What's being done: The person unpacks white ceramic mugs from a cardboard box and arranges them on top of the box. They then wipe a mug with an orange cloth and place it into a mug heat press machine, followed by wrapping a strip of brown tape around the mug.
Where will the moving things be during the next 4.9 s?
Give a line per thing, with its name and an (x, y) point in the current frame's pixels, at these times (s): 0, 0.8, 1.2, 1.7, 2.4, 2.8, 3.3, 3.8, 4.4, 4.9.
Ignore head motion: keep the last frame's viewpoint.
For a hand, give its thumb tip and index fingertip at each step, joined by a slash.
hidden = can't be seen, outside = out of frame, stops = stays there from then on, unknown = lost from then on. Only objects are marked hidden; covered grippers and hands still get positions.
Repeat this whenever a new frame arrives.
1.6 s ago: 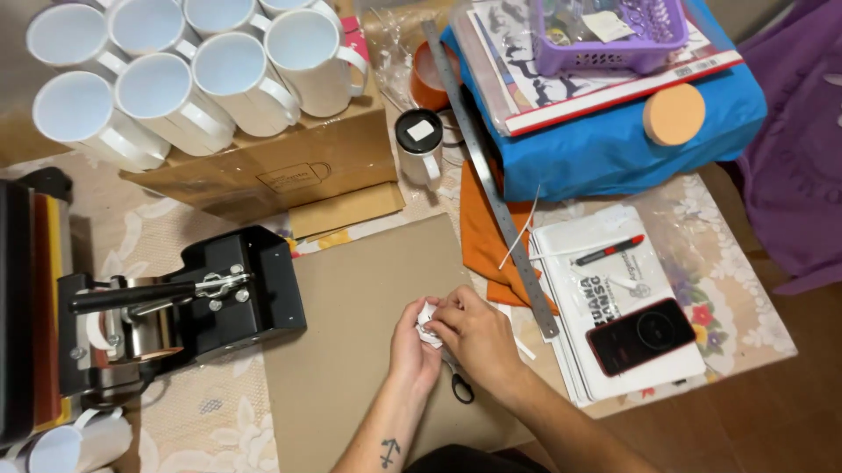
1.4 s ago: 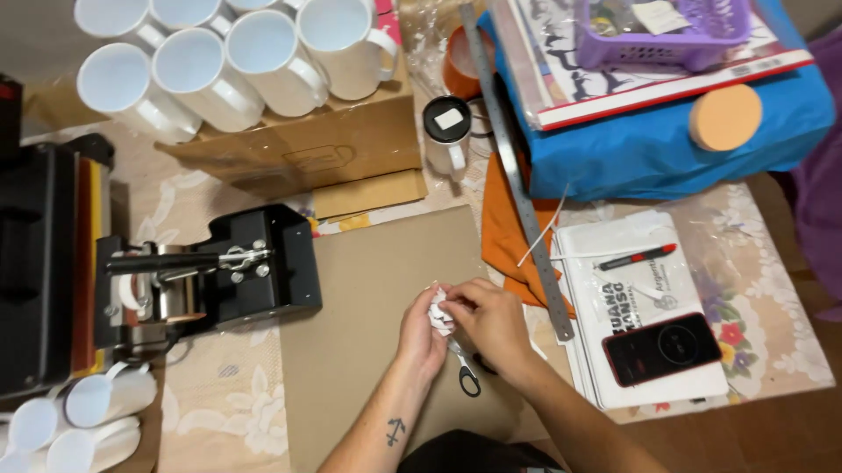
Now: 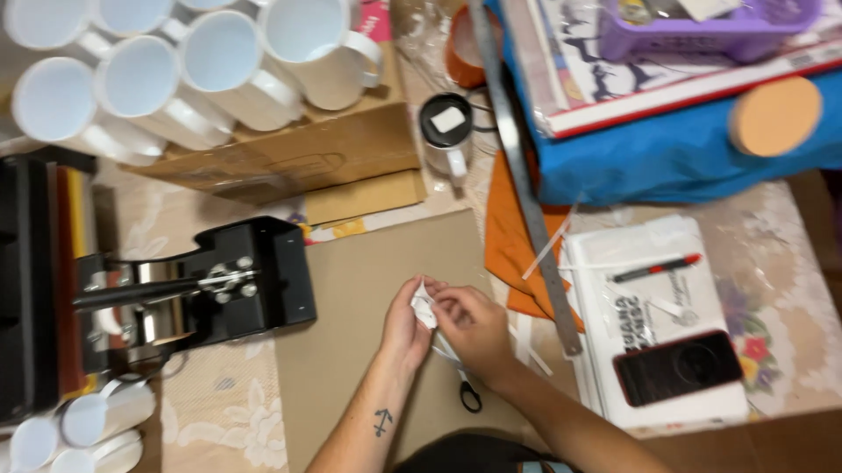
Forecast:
crumpled white paper scraps: (424, 305) hidden hidden (772, 240) (766, 251) (762, 259) stops
bunch of white paper strips: (529, 344) (529, 344) (529, 344) (529, 344) (529, 344) (529, 344) (529, 344) (529, 344) (520, 363) (572, 249)
left hand: (419, 277)/(432, 282) (573, 281)/(551, 256) (548, 298)/(541, 256) (417, 300)/(424, 285) (405, 306)/(411, 296) (388, 326)/(390, 318) (400, 336)/(401, 328) (496, 349)/(507, 344) (516, 338)/(527, 341) (570, 297)/(555, 273)
right hand: (431, 306)/(432, 297) (567, 262)/(553, 263) (691, 263)/(688, 276) (773, 239)/(773, 256) (740, 220)/(743, 222) (602, 213)/(625, 209) (612, 210)/(642, 204) (672, 210)/(671, 206) (731, 276)/(737, 270) (613, 300)/(626, 268)

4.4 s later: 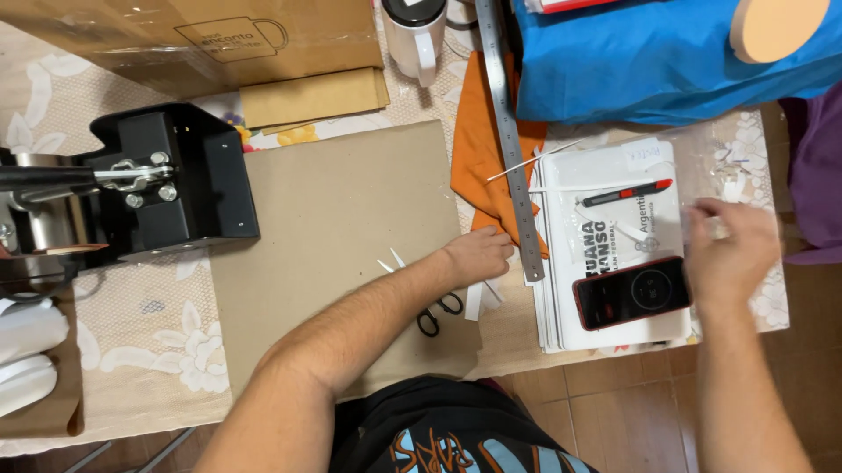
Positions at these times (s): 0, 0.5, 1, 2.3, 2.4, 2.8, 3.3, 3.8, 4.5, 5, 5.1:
orange cloth: (484, 151) (484, 151) (484, 151) (484, 151) (484, 151) (484, 151) (484, 151) (478, 112) (388, 274) (216, 359) (189, 362)
bunch of white paper strips: (479, 294) (547, 166) (722, 174) hidden hidden hidden (725, 203) stops
long thin white paper strip: (533, 159) (533, 159) (533, 159) (533, 159) (533, 159) (533, 159) (533, 159) (533, 159) (533, 159) (533, 159) (458, 184)
left hand: (477, 269)/(488, 273) (540, 219)/(526, 192) (669, 200)/(680, 124) (217, 358)/(221, 350) (122, 370)/(134, 360) (11, 393)/(18, 382) (154, 371)/(159, 365) (296, 319)/(299, 317) (352, 250)/(316, 146) (180, 366)/(178, 369) (148, 385)/(144, 387)
right hand: (699, 207)/(706, 201) (586, 221)/(603, 187) (662, 202)/(660, 195) unknown

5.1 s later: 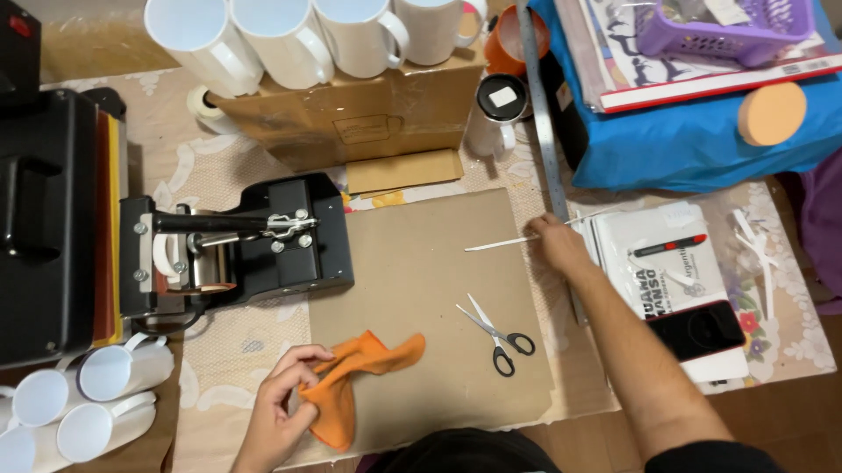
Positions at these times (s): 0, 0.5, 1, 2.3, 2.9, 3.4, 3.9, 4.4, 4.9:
orange cloth: (349, 378) (329, 351) (327, 351) (189, 299) (206, 294) (210, 290) (212, 294) (193, 317) (200, 401)
white mug with cream interior: (167, 254) (167, 254) (167, 254) hidden hidden (187, 224) (184, 223) (174, 256) (193, 340)
black mug press lever: (207, 223) (207, 223) (207, 223) (165, 217) (268, 158) (372, 181) (397, 204) stops
long thin white paper strip: (529, 238) (582, 205) (685, 226) stops
left hand: (311, 400)/(313, 400) (291, 386)/(297, 378) (287, 412)/(294, 394) (179, 245)/(152, 244) (191, 235)/(170, 239) (187, 238)/(168, 247) (195, 239)/(177, 245) (187, 273)/(176, 286) (207, 358)/(189, 375)
right hand: (540, 234)/(528, 231) (639, 219)/(647, 213) (586, 232)/(568, 212) (141, 228)/(177, 228) (236, 167)/(259, 182) (405, 151)/(406, 170) (422, 188)/(412, 208) (424, 189)/(417, 208) (401, 257)/(395, 270)

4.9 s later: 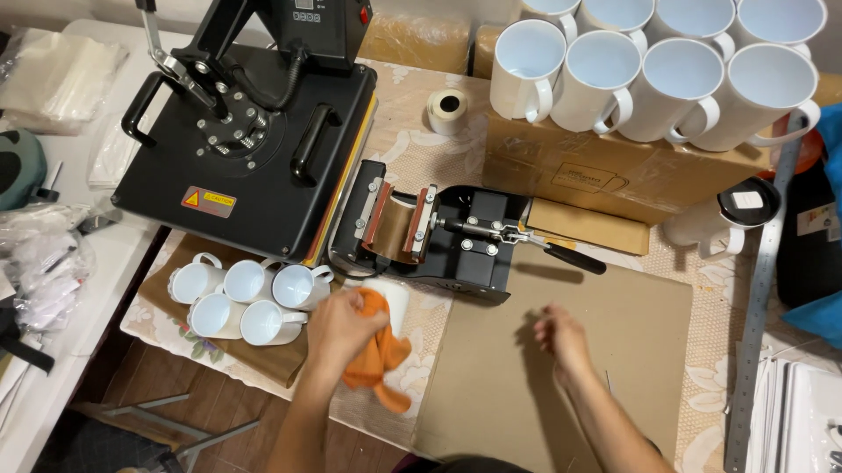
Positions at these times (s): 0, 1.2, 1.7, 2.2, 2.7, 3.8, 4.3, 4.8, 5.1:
orange cloth: (376, 352) (630, 355) (669, 364) (670, 382) (660, 410) (550, 427) (523, 418) (593, 406) (580, 410)
white mug with cream interior: (387, 300) (709, 300) (688, 300) (669, 319) (694, 303) stops
left hand: (385, 318)/(367, 325) (653, 326)/(648, 320) (647, 326)/(649, 322) (642, 349)/(663, 345) (628, 367)/(639, 366) (516, 399)/(549, 386) (504, 469)/(510, 444) (314, 310)/(308, 295) (312, 306)/(316, 306)
right hand: (554, 307)/(541, 317) (611, 377)/(601, 383) (618, 392)/(605, 393) (636, 409)/(649, 428) (626, 449)/(640, 465) (529, 405)/(555, 358) (508, 389)/(503, 368) (575, 375)/(599, 355) (541, 368)/(569, 339)

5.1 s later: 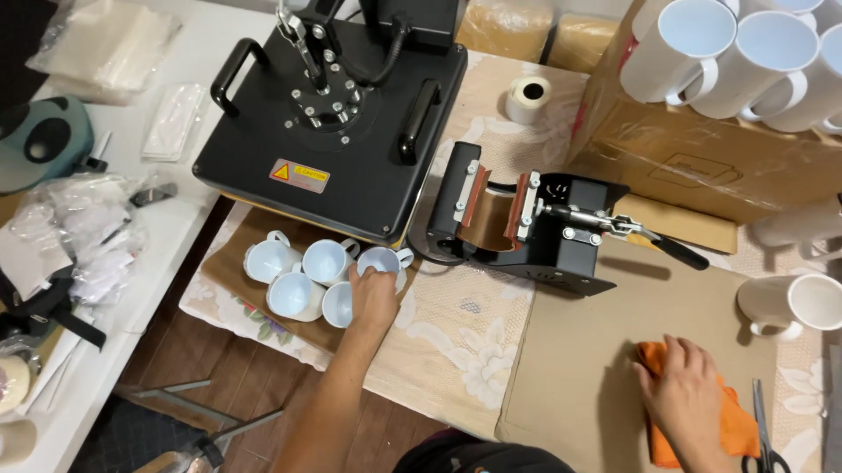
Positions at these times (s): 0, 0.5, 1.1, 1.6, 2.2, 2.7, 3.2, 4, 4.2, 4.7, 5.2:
paper-wrapped white mug: (382, 268) (459, 315) (491, 322) (504, 313) (516, 321) (504, 334) (472, 306) (480, 289) (476, 291) (478, 281) (478, 271)
left hand: (387, 292)/(391, 293) (446, 333)/(442, 321) (474, 350)/(469, 340) (499, 350)/(458, 253) (506, 367)/(505, 307) (479, 346)/(508, 332) (448, 317)/(494, 325) (452, 301)/(453, 300) (477, 297)/(478, 300) (482, 278)/(484, 287) (484, 264)/(484, 278)
right hand: (636, 366)/(669, 337) (482, 373)/(499, 301) (549, 329)/(536, 297) (564, 341)/(543, 346) (586, 337)/(568, 360) (561, 337)/(546, 337) (501, 294)/(498, 280) (483, 302)/(477, 309) (476, 308)/(469, 319) (572, 343)/(573, 343) (596, 364)/(598, 366)

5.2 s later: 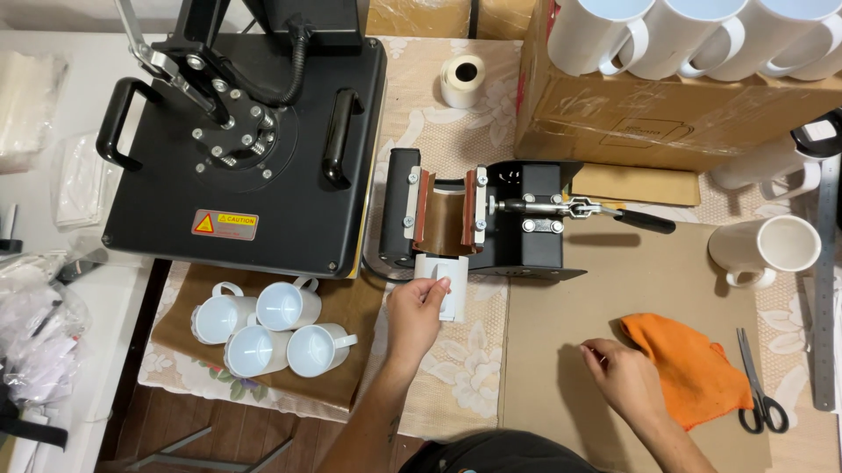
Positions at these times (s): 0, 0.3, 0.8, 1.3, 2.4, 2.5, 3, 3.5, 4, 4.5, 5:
paper-wrapped white mug: (442, 286) (442, 280) (447, 275) (449, 268) (520, 324) (541, 332) (624, 304) (624, 298) (625, 279) stops
brown liner sheet: (445, 222) (445, 222) (445, 222) (445, 222) (445, 222) (445, 222) (440, 235) (437, 237) (439, 207) (442, 206) (448, 244)
left hand: (446, 280)/(450, 293) (444, 271)/(447, 287) (448, 262)/(451, 280) (448, 253)/(451, 273) (527, 377)/(521, 377) (540, 386)/(528, 381) (436, 216)/(432, 219) (435, 226)/(436, 223) (428, 245)/(435, 247) (440, 254)/(442, 253) (446, 312)/(450, 317)
right hand: (584, 350)/(586, 350) (582, 350)/(585, 350) (586, 352)/(588, 354) (586, 353)/(587, 354) (532, 365)/(523, 361) (552, 371)/(542, 365) (617, 343)/(611, 336) (619, 335)/(613, 328) (621, 316)/(632, 314) (631, 328)/(636, 328) (609, 339)/(611, 338)

